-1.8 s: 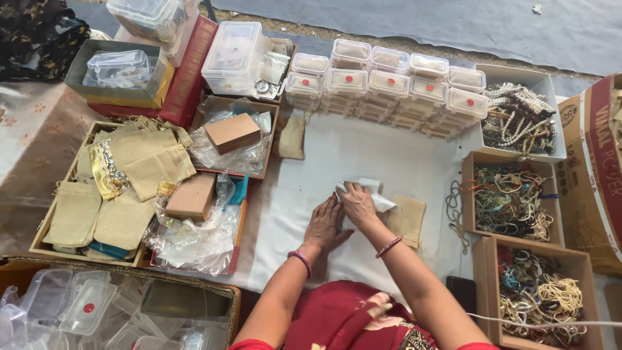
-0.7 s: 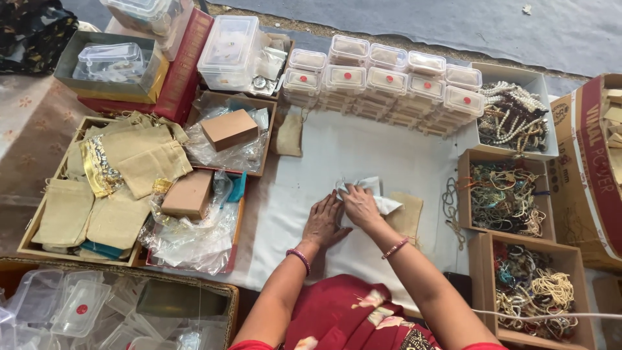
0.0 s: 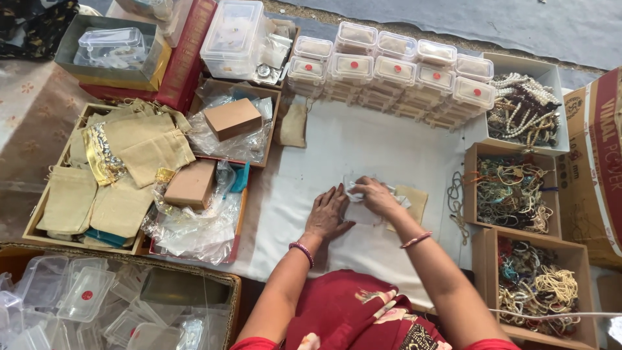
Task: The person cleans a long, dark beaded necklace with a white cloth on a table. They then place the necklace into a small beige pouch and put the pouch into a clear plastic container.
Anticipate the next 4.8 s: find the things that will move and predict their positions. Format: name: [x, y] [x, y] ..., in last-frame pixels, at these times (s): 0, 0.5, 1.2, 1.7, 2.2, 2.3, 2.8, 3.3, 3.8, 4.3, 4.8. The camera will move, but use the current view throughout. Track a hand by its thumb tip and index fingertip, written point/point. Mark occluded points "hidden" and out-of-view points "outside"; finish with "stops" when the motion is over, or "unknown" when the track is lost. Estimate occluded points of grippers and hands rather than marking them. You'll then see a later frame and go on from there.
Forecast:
white cloth: [374, 192] [384, 192] [353, 186] [357, 213] [355, 212] [362, 221] [378, 177] [378, 191] [370, 197] [370, 210] [378, 225]
clear plastic container with hinged lid: [360, 202] [356, 204] [363, 205] [366, 200] [367, 200] [368, 200] [361, 199] [345, 201] [336, 205] [344, 197] [347, 202]
left hand: [353, 224]/[344, 194] [353, 226]/[345, 195] [352, 227]/[344, 193] [353, 227]/[347, 196] [353, 229]/[346, 207] [354, 231]/[348, 207] [332, 182]/[344, 191] [332, 190]/[346, 197] [328, 195]/[338, 193] stops
right hand: [362, 198]/[350, 192] [363, 188]/[352, 179] [354, 194]/[351, 182] [358, 218]/[352, 209] [361, 218]/[364, 211] [360, 214]/[356, 210] [384, 186]/[385, 184] [340, 209]/[350, 184] [332, 217]/[341, 190] [332, 232]/[344, 201] [330, 241]/[346, 216]

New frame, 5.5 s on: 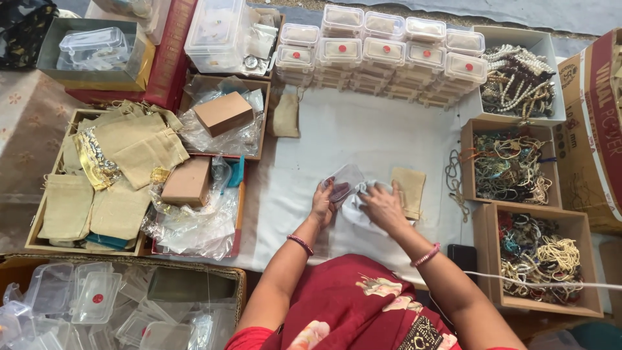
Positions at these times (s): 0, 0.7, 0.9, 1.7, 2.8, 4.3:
white cloth: [363, 207] [377, 208] [377, 204] [381, 219] [359, 181] [362, 186]
clear plastic container with hinged lid: [349, 187] [350, 186] [353, 189] [354, 192] [330, 181] [343, 185]
left hand: [331, 181]/[334, 178] [330, 180]/[334, 177] [331, 179]/[335, 177] [332, 180]/[335, 178] [317, 174]/[339, 172] [330, 177]/[339, 176]
right hand: [359, 208]/[358, 192] [347, 219]/[347, 206] [365, 223]/[356, 217] [356, 231]/[352, 225] [343, 200]/[333, 182] [359, 190]/[355, 183]

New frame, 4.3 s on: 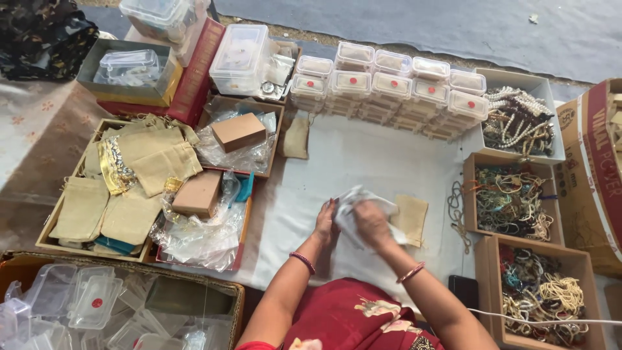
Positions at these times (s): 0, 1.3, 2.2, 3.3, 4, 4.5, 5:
white cloth: [362, 209] [370, 219] [357, 226] [372, 183] [386, 189] [385, 190] [412, 184]
clear plastic container with hinged lid: [343, 207] [352, 206] [356, 211] [366, 185] [371, 192] [377, 181] [380, 206]
left hand: [331, 198]/[339, 197] [339, 204]/[339, 198] [338, 204]/[340, 199] [372, 206]/[371, 190] [369, 191]/[387, 185] [367, 187]/[386, 183] [359, 222]/[367, 218]
right hand: [359, 213]/[355, 206] [353, 237]/[353, 233] [352, 241]/[348, 222] [365, 203]/[367, 183] [375, 199]/[385, 179] [381, 198]/[392, 180] [420, 175]/[433, 171]

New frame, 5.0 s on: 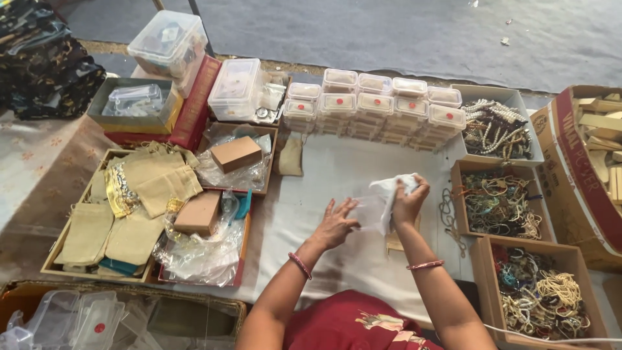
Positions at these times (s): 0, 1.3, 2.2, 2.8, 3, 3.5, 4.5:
white cloth: [396, 189] [373, 222] [352, 192] [352, 200] [396, 162] [405, 168] [405, 168]
clear plastic container with hinged lid: [368, 213] [343, 208] [338, 210] [346, 215] [346, 211] [346, 207] [321, 186]
small beige pouch: [397, 236] [397, 236] [397, 236] [397, 236] [397, 236] [395, 216] [349, 227]
left hand: [350, 229]/[357, 226] [342, 238]/[330, 207] [347, 236]/[328, 209] [347, 240]/[332, 211] [346, 237]/[330, 208] [359, 235]/[355, 206] [322, 219]/[329, 208]
right hand: [402, 180]/[414, 176] [342, 226]/[348, 222] [343, 207]/[336, 200] [367, 214]/[351, 210] [396, 196]/[388, 181] [408, 221]/[406, 220] [363, 243]/[357, 238]

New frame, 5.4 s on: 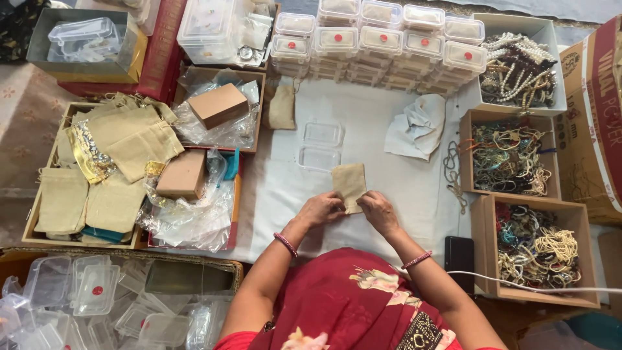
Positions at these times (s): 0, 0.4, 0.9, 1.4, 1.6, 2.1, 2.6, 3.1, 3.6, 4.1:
small beige pouch: [349, 187] [349, 186] [349, 183] [349, 185] [349, 184] [348, 184] [357, 192] [357, 193] [357, 198] [346, 193]
left hand: [344, 214]/[342, 210] [346, 217]/[340, 209] [332, 202]/[329, 201] [345, 201]/[344, 197] [345, 203]/[341, 199] [344, 214]/[341, 202] [350, 190]/[344, 186] [348, 190]/[346, 183] [352, 189]/[344, 186] [320, 173]/[303, 165]
right hand: [359, 202]/[359, 201] [364, 203]/[361, 202] [366, 204]/[362, 203] [362, 195]/[362, 191] [360, 199]/[362, 195] [366, 208]/[360, 202] [368, 188]/[365, 185] [366, 190]/[360, 177] [358, 196]/[359, 185] [352, 192]/[355, 184]

